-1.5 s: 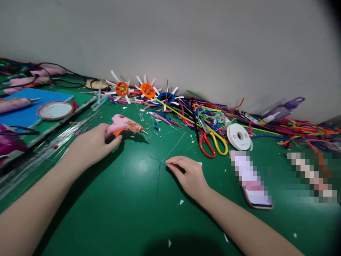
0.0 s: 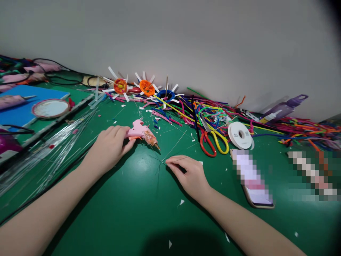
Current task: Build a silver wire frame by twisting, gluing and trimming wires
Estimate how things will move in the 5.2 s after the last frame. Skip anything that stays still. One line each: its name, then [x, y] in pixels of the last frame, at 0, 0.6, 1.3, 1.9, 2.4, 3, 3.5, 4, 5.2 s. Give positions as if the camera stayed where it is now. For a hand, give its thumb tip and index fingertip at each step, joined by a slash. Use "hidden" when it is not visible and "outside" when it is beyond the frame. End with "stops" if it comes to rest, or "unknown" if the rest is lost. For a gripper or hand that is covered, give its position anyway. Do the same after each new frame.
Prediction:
pink hot glue gun: [140, 132] [145, 133] [146, 134] [147, 134] [147, 135] [147, 135] [146, 134] [144, 132] [105, 118]
left hand: [135, 141]/[132, 132] [140, 144]/[136, 133] [140, 145]/[138, 133] [140, 145]/[139, 134] [140, 144]/[139, 134] [139, 144]/[138, 134] [139, 144]/[137, 134] [138, 142]/[135, 131] [106, 128]/[91, 116]

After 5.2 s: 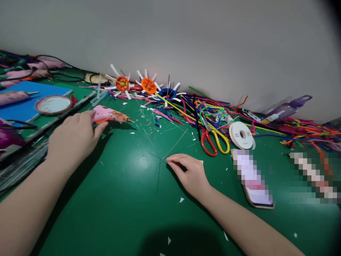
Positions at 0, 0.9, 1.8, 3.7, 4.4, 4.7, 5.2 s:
pink hot glue gun: [107, 115] [106, 119] [103, 117] [103, 118] [103, 114] [102, 113] [99, 112]
left hand: [107, 125]/[93, 113] [111, 131]/[95, 127] [112, 128]/[93, 120] [103, 127]/[92, 131] [100, 125]/[89, 124] [99, 123]/[87, 118] [135, 135]/[132, 126]

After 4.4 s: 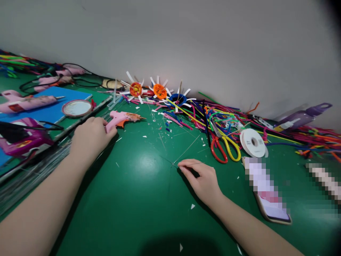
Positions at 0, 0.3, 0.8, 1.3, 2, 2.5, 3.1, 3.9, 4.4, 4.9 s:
left hand: [117, 128]/[107, 127] [117, 126]/[107, 121] [152, 140]/[149, 131] [153, 144]/[151, 133] [159, 141]/[161, 142] [165, 148]/[163, 147] [166, 147]/[164, 150] stops
right hand: [184, 168]/[178, 168] [183, 168]/[178, 168] [184, 169]/[178, 168] [183, 167]/[178, 167] [183, 167]/[178, 166] [183, 167]/[178, 166] [184, 168]/[178, 166] [198, 161]/[193, 152] [211, 149]/[208, 148] [205, 150]/[206, 153]

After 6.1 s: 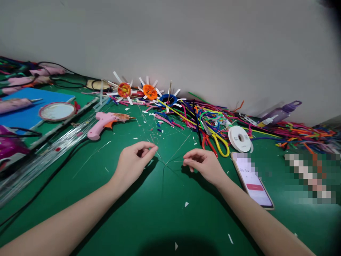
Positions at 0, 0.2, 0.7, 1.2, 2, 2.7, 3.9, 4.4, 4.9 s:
short silver wire piece: [181, 161] [178, 162] [180, 156] [177, 154] [187, 151] [198, 146] [174, 145] [168, 141] [171, 142]
right hand: [185, 162]/[184, 159] [181, 159]/[181, 161] [183, 157]/[184, 158] [185, 155]/[181, 154] [196, 147]/[200, 153] [212, 145]/[209, 152] [185, 139]/[183, 139] [178, 135]/[176, 136] [182, 137]/[180, 139]

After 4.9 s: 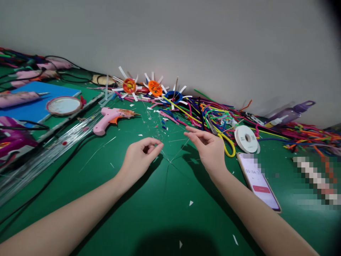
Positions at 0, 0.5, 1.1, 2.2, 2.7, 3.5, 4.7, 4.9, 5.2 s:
short silver wire piece: [178, 140] [195, 147] [180, 160] stops
right hand: [190, 135]/[188, 137] [209, 142]/[206, 148] [190, 158]/[190, 156] [187, 160]/[183, 159] [186, 160]/[181, 159] stops

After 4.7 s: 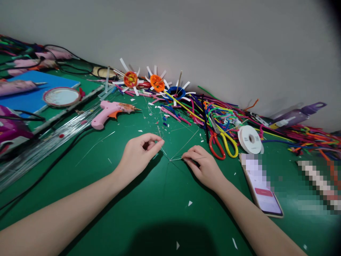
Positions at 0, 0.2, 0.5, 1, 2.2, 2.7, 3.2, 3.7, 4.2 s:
right hand: [187, 159]/[181, 159] [187, 159]/[181, 160] [187, 159]/[181, 160] [187, 159]/[181, 159] [187, 159]/[182, 160] [189, 159]/[185, 162] [193, 158]/[191, 163] [191, 158]/[187, 160] [188, 159]/[183, 161]

